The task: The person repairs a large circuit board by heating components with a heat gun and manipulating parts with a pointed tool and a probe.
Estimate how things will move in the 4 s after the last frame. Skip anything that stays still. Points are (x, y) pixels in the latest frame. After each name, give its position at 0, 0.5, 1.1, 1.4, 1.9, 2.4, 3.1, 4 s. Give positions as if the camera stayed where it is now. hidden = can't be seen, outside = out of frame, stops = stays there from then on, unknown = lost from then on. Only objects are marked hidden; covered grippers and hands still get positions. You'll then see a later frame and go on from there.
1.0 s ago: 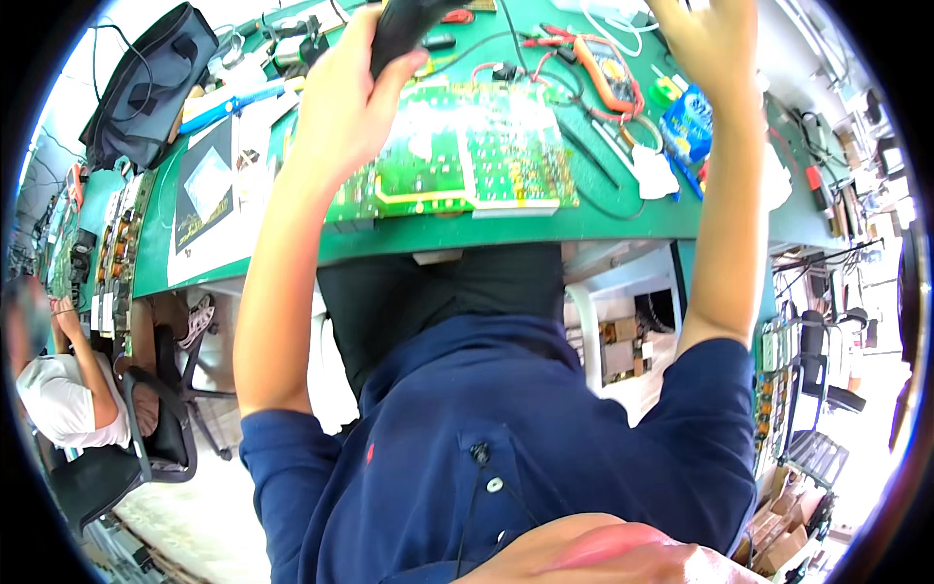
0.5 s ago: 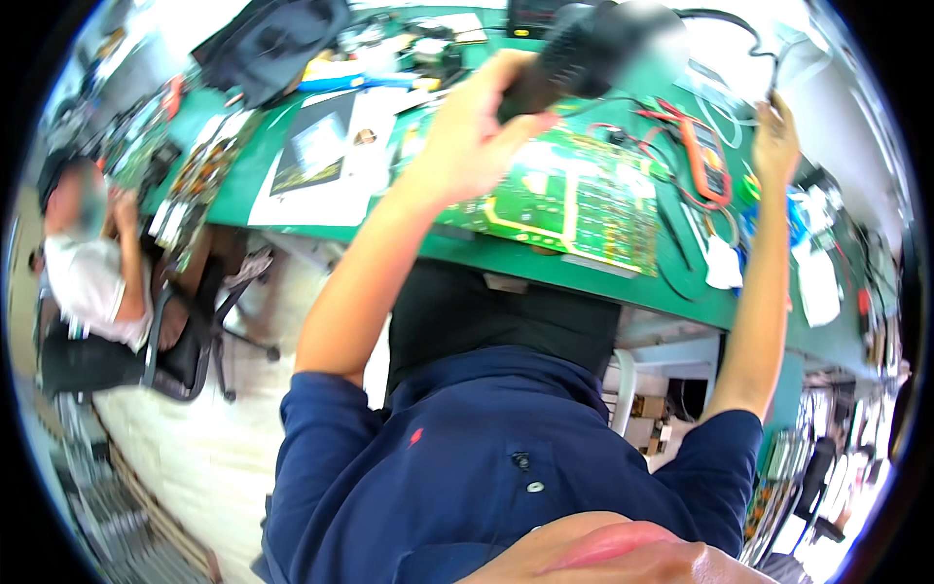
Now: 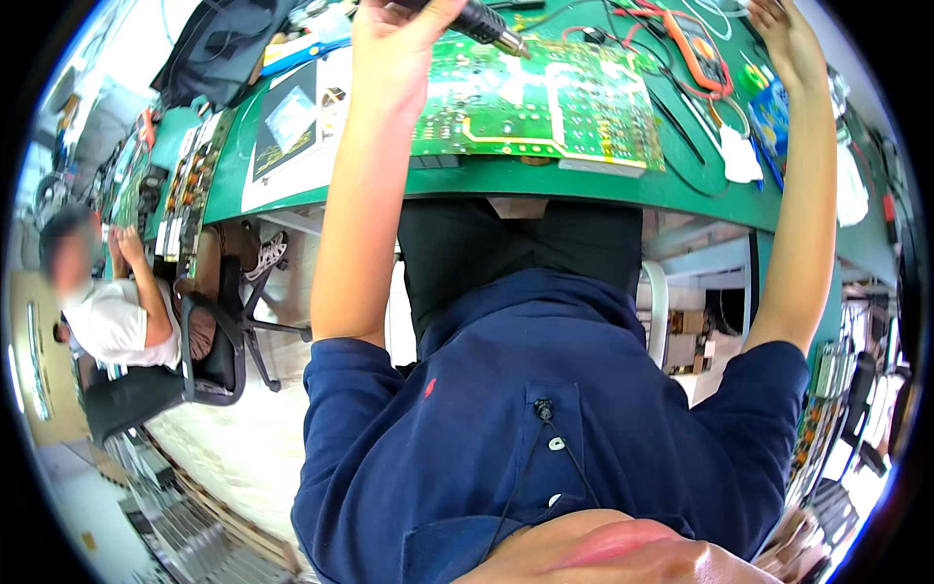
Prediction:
black heat gun: (445, 12) outside outside outside outside (491, 5) (496, 16) hidden
slim silver metal tool: (702, 126) (702, 126) (696, 118) (709, 80) (679, 33) (637, 44) (639, 50) (644, 54)

